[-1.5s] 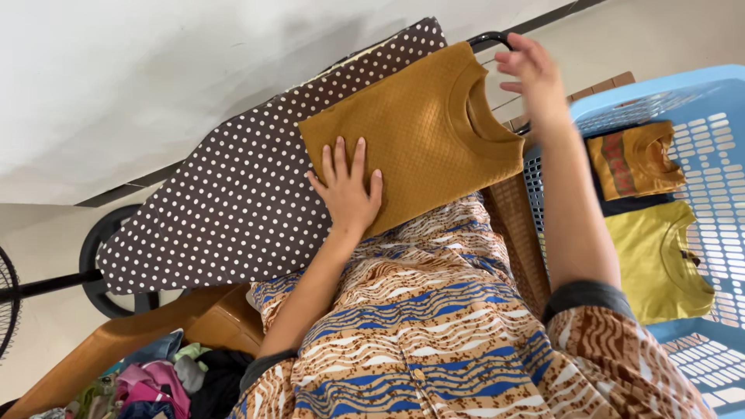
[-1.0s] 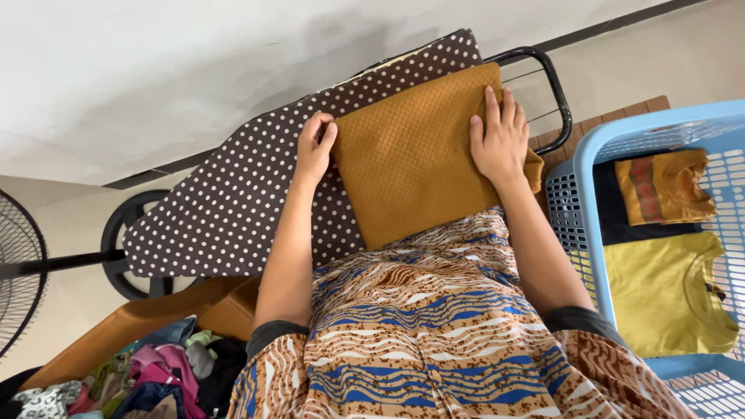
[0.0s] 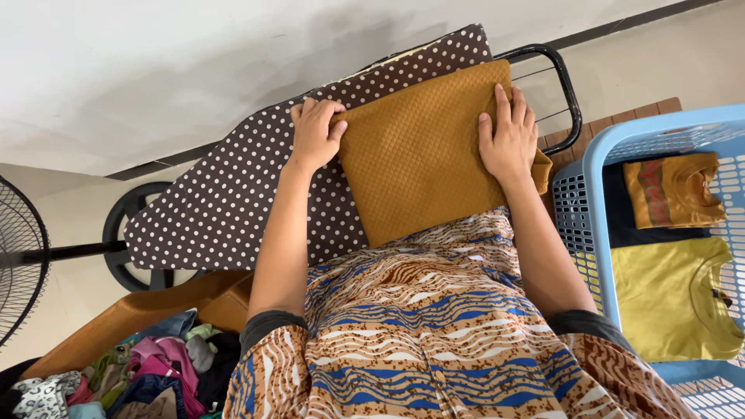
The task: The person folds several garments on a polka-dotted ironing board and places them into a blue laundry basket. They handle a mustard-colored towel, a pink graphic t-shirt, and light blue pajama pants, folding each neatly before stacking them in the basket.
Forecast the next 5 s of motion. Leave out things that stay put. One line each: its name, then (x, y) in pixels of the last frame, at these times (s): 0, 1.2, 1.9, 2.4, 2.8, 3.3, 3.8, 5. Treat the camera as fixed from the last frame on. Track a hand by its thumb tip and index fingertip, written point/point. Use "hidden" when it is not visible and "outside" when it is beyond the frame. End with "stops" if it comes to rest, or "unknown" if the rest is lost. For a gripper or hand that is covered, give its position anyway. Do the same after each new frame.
mustard quilted shirt: (431, 155) (422, 150) (389, 145) (383, 159) (543, 178) outside outside outside
left hand: (345, 120)/(342, 113) (400, 161)/(390, 125) (339, 163)/(324, 154) (329, 173)/(315, 154) (383, 153)/(387, 133) (677, 279)/(669, 240) (654, 345)/(648, 326) (632, 332)/(612, 313)
right hand: (484, 116)/(501, 85) (449, 114)/(455, 84) (471, 159)/(508, 134) (449, 175)/(472, 155) (574, 185)/(599, 162) outside outside (667, 318)/(677, 330)

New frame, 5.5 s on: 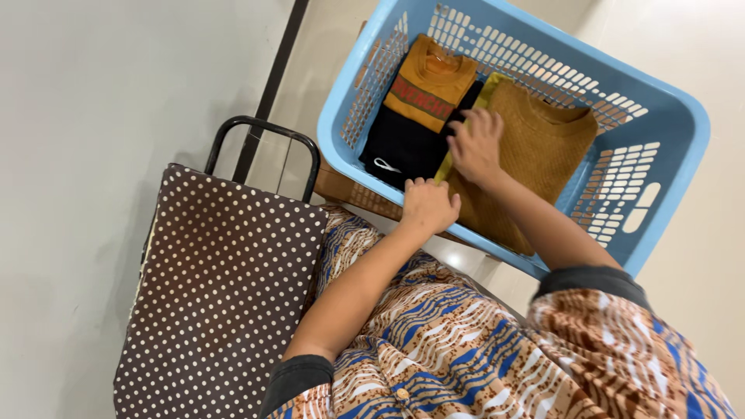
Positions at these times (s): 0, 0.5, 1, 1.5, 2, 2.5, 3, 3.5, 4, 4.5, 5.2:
mustard quilted shirt: (526, 161) (522, 161) (481, 155) stops
left hand: (457, 196)/(439, 193) (448, 192)/(447, 185) (409, 217)/(417, 203) (284, 268)/(256, 250) (228, 381)/(218, 363) outside outside outside outside outside outside
right hand: (452, 139)/(455, 124) (443, 162)/(441, 139) (423, 185)/(420, 183) (299, 213)/(286, 185) (250, 336)/(235, 341) outside outside outside outside outside outside

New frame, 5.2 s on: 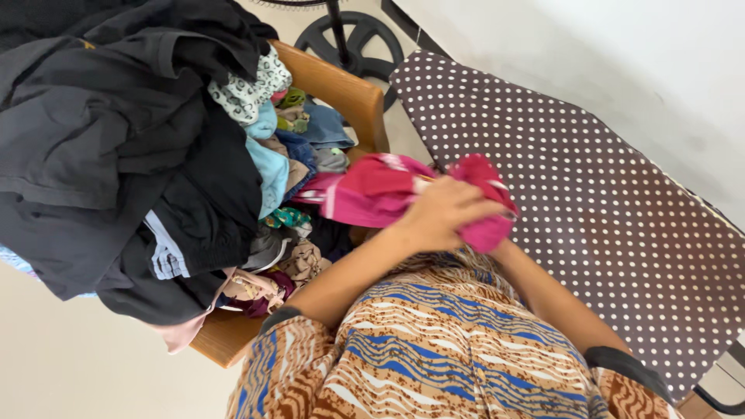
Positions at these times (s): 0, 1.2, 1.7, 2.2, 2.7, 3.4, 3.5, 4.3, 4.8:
pink graphic t-shirt: (402, 196) (579, 244) (532, 209) (492, 195) (675, 179) (563, 217) (561, 217) (572, 241) (564, 243)
left hand: (472, 228)/(506, 205) (504, 127)/(513, 107) (531, 220)/(538, 228) (500, 183)/(521, 202) (529, 24)/(575, 28) (445, 142)/(447, 133) (442, 139)/(446, 126) (536, 248)/(555, 237) (538, 201)/(543, 180)
right hand: (446, 205)/(447, 168) (713, 331)/(727, 325) (531, 291)/(534, 266) (513, 236)/(537, 211) outside (600, 272)/(630, 262) (594, 268)/(615, 252) (636, 272)/(674, 281) (640, 273)/(672, 277)

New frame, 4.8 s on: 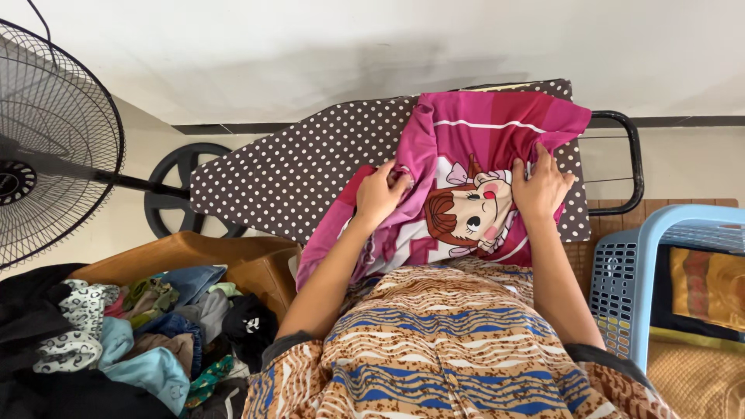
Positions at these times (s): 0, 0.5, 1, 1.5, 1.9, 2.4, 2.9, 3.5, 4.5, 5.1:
pink graphic t-shirt: (448, 192) (425, 198) (420, 126) (436, 154) (429, 152) (434, 164) (438, 157) (428, 154) (427, 148) (436, 158)
left hand: (406, 178)/(396, 160) (271, 132)/(276, 128) (295, 48)/(264, 16) (312, 212)/(286, 203) (296, 186)/(297, 168) (313, 212)/(326, 209) (335, 149)/(322, 130) (368, 255)/(359, 230) (334, 192)/(325, 192) (343, 226)/(338, 227)
right hand: (518, 162)/(539, 145) (530, 166)/(536, 161) (563, 70)/(582, 51) (539, 171)/(554, 152) (549, 163)/(568, 141) (548, 163)/(566, 142) (514, 118)/(523, 95) (568, 181)/(599, 169) (538, 189)/(543, 182) (614, 217)/(609, 216)

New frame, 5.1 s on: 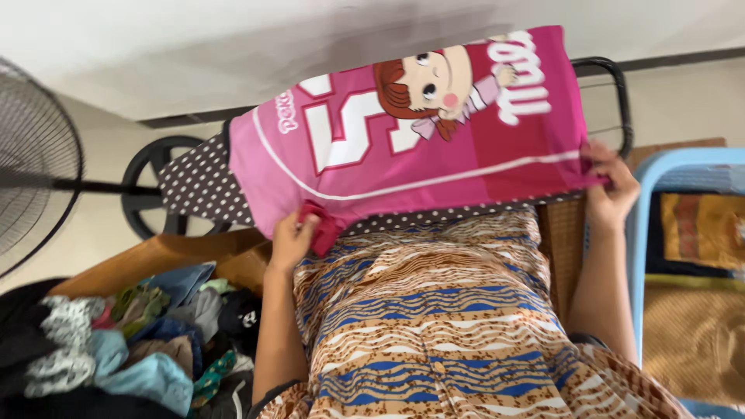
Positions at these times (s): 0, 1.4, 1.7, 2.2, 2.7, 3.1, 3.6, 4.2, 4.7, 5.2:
pink graphic t-shirt: (407, 134) (407, 108) (407, 113) (411, 113) (409, 130) (412, 126) (405, 126) (415, 125) (413, 123) (397, 133)
left hand: (320, 215)/(316, 216) (235, 160)/(229, 165) (244, 179)/(223, 178) (245, 170)/(239, 174) (256, 178)/(234, 169) (271, 173)/(264, 165) (352, 192)/(343, 161) (310, 86)/(293, 75) (281, 55)/(268, 41) (258, 204)/(268, 197)
right hand: (594, 177)/(589, 177) (601, 107)/(604, 101) (595, 112)/(601, 97) (586, 108)/(600, 88) (588, 127)/(603, 114) (589, 130)/(607, 114) (588, 142)/(582, 119) (329, 159)/(322, 144) (356, 82)/(354, 82) (361, 201)/(355, 195)

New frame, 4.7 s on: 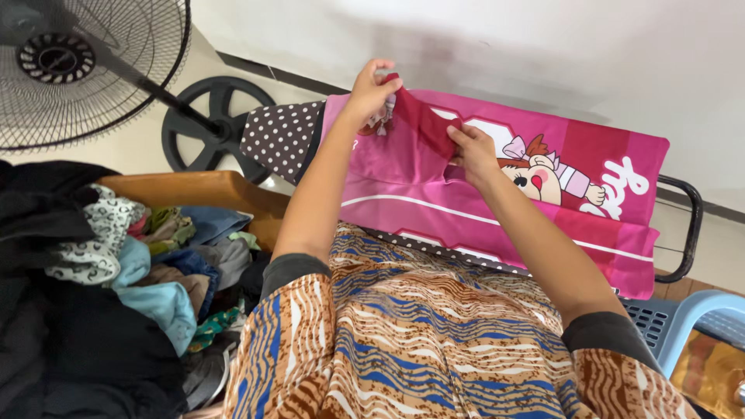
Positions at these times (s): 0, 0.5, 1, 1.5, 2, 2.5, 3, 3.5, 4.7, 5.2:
pink graphic t-shirt: (489, 186) (478, 191) (477, 194) (473, 191) (472, 186) (481, 176) (461, 191) (470, 187) (477, 201) (479, 200)
left hand: (400, 83)/(393, 66) (323, 201)/(336, 198) (365, 184)/(372, 167) (374, 192)/(374, 164) (363, 225)/(367, 210) (345, 80)/(334, 63) (343, 105)/(337, 103) (309, 126)/(315, 109) (315, 160)/(324, 152) (337, 124)/(329, 126)
right hand: (452, 131)/(450, 130) (417, 237)/(415, 229) (415, 237)/(412, 220) (594, 249)/(619, 230) (612, 286)/(608, 274) (639, 136)/(659, 121) (605, 130)/(608, 130) (645, 184)/(659, 167) (652, 222)/(652, 213) (629, 214)/(626, 202)

